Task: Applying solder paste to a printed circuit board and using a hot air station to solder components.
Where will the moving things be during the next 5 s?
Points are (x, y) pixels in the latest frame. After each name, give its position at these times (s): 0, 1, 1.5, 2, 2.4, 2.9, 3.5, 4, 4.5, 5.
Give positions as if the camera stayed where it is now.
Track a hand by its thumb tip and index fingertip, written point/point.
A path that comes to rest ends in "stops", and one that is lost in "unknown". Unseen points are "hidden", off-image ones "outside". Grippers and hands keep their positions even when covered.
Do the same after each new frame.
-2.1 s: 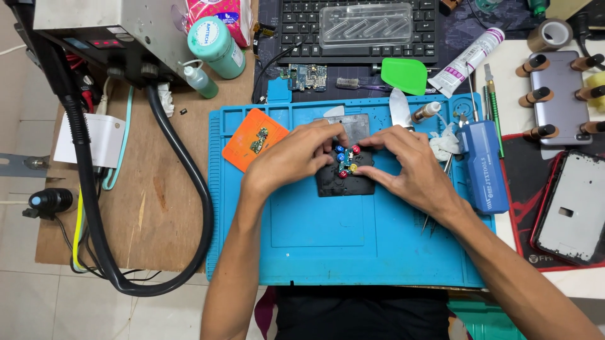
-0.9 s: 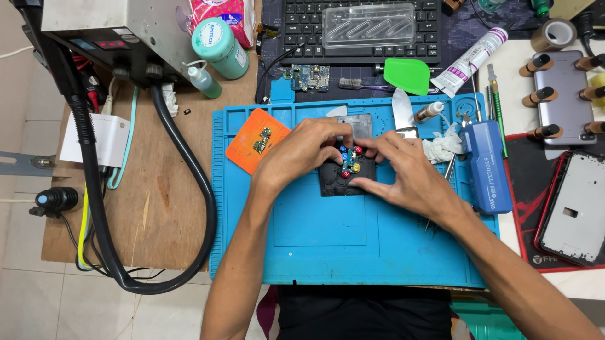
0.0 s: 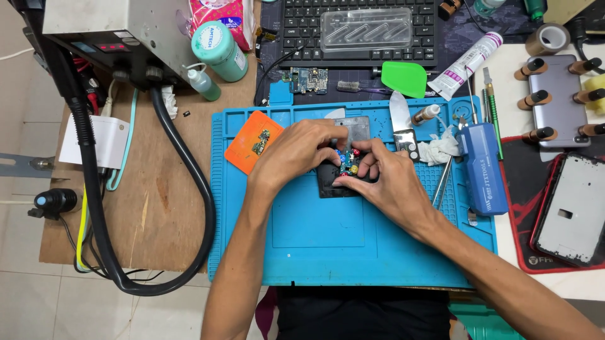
left hand: (340, 159)/(340, 153) (339, 159)/(341, 154) (338, 160)/(345, 150) (339, 157)/(356, 146) (340, 156)/(356, 145) (339, 159)/(350, 147) (338, 176)/(343, 156) (339, 177)/(337, 159) stops
right hand: (337, 182)/(354, 147) (342, 181)/(353, 149) (340, 183)/(358, 150) (360, 159)/(357, 148) (360, 156)/(357, 147) (360, 160)/(359, 146) (363, 172)/(359, 147) (362, 168)/(362, 153) stops

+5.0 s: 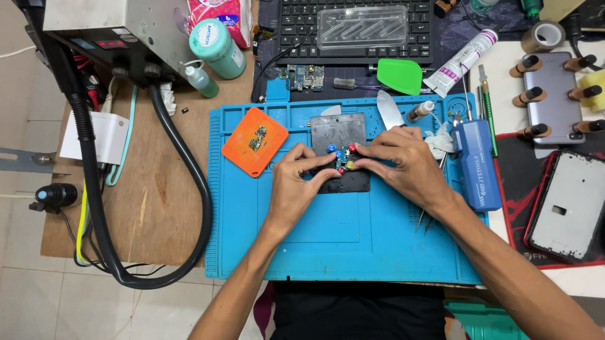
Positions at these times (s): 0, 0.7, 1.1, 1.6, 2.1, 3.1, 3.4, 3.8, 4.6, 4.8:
right hand: (356, 161)/(357, 151) (356, 163)/(357, 151) (356, 162)/(357, 150) (355, 162)/(357, 151) (358, 158)/(357, 148) (354, 151)/(348, 142) (357, 149)/(351, 141) (357, 146)/(352, 140) (352, 172)/(351, 140) (352, 170)/(352, 140)

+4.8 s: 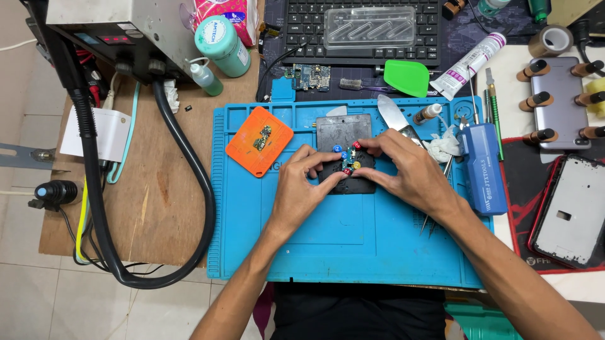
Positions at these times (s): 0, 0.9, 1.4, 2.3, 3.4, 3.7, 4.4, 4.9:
left hand: (342, 175)/(340, 155) (351, 176)/(351, 146) (352, 173)/(352, 149) (349, 155)/(339, 163) (326, 157)/(336, 151) (331, 163)/(326, 140) (349, 161)/(333, 117) (348, 162)/(330, 116)
right hand: (357, 172)/(359, 142) (357, 179)/(359, 137) (358, 182)/(359, 139) (364, 171)/(360, 142) (370, 163)/(367, 148) (397, 166)/(444, 144) (385, 155)/(428, 104) (389, 152)/(438, 103)

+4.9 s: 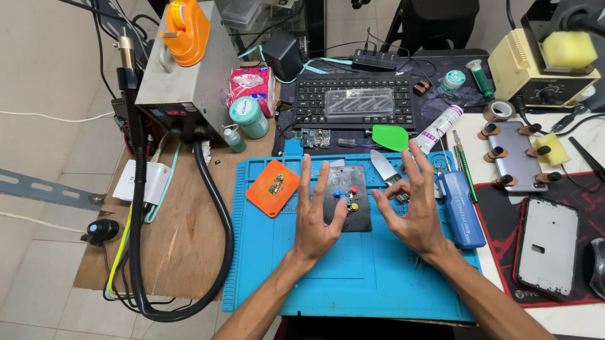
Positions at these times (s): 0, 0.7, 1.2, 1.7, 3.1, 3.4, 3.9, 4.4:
black hot air gun: (131, 106) (131, 106) (131, 106) (131, 106) (131, 106) (123, 107) (108, 96) (86, 126)
left hand: (345, 199)/(329, 163) (345, 199)/(338, 169) (332, 196)/(334, 199) (270, 176)/(275, 202) (138, 148)/(152, 140) (132, 149)/(151, 141) (120, 148)/(143, 130) (45, 185)/(62, 156)
right hand: (376, 191)/(405, 152) (365, 200)/(358, 192) (361, 197)/(376, 214) (332, 210)/(347, 219) (288, 207)/(303, 215) (283, 209)/(291, 206) (302, 212)/(309, 212) (320, 221)/(322, 218)

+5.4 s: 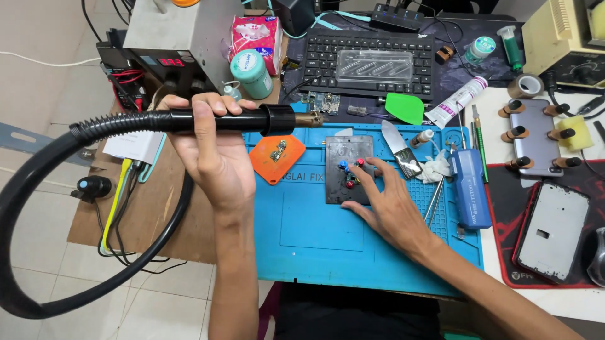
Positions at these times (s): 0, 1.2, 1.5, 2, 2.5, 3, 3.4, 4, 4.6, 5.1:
black hot air gun: (232, 120) (299, 106) (337, 114) (396, 126) (381, 103) (408, 127) (407, 130) (399, 126) (393, 130) (404, 130)
blue plastic tool case: (471, 188) (471, 188) (471, 188) (471, 188) (477, 171) (506, 160) (514, 152) (510, 157) (505, 164) (505, 164)
dark metal tweezers: hidden hidden hidden hidden hidden (478, 129) (478, 129) (478, 129) (487, 125) (494, 142)
dark metal fixture plate: (350, 170) (350, 157) (356, 163) stops
left hand: (202, 106)/(190, 104) (267, 91)/(282, 91) (331, 91)/(329, 113) (393, 98)/(374, 125) (351, 65)/(350, 104) (400, 101)/(388, 131) (395, 101)/(389, 138) (385, 94)/(382, 132) (391, 96)/(383, 135) (398, 102)/(382, 132)
right hand: (345, 205)/(350, 165) (365, 189)/(373, 175) (374, 195)/(391, 193) (462, 179)/(471, 174) (458, 176)/(488, 147) (487, 165)/(517, 135) (491, 165)/(483, 149) (481, 140)/(485, 147) (486, 136)/(489, 136) (499, 138)/(506, 139)

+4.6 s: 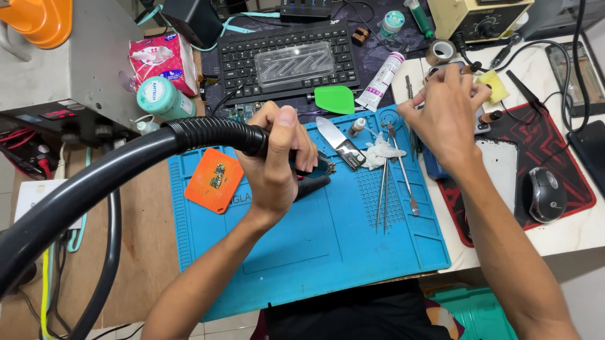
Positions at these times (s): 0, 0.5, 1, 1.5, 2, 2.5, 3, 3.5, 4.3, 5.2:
black hot air gun: (286, 153) (293, 153) (266, 139) (250, 127) (249, 127) (220, 125) (256, 130) (251, 124) (260, 121) (245, 103)
dark metal tweezers: (410, 99) (416, 119) (414, 127) (377, 143) (323, 122) (324, 150) (331, 126) (325, 145) (326, 153) (326, 154)
left hand: (288, 108)/(295, 148) (296, 113)/(293, 146) (269, 91)/(269, 132) (283, 92)/(262, 134) (282, 92)/(281, 133) (232, 76)/(250, 118) (291, 98)/(290, 138) (283, 90)/(283, 129) (300, 94)/(284, 132) (282, 82)/(261, 118)
right hand: (415, 108)/(417, 108) (422, 112)/(428, 112) (403, 137)/(401, 131) (374, 149)/(373, 141) (335, 130)/(325, 103) (335, 164)/(325, 147) (348, 138)/(336, 134) (339, 146)/(334, 150) (337, 148)/(342, 156) (336, 152)/(347, 159)

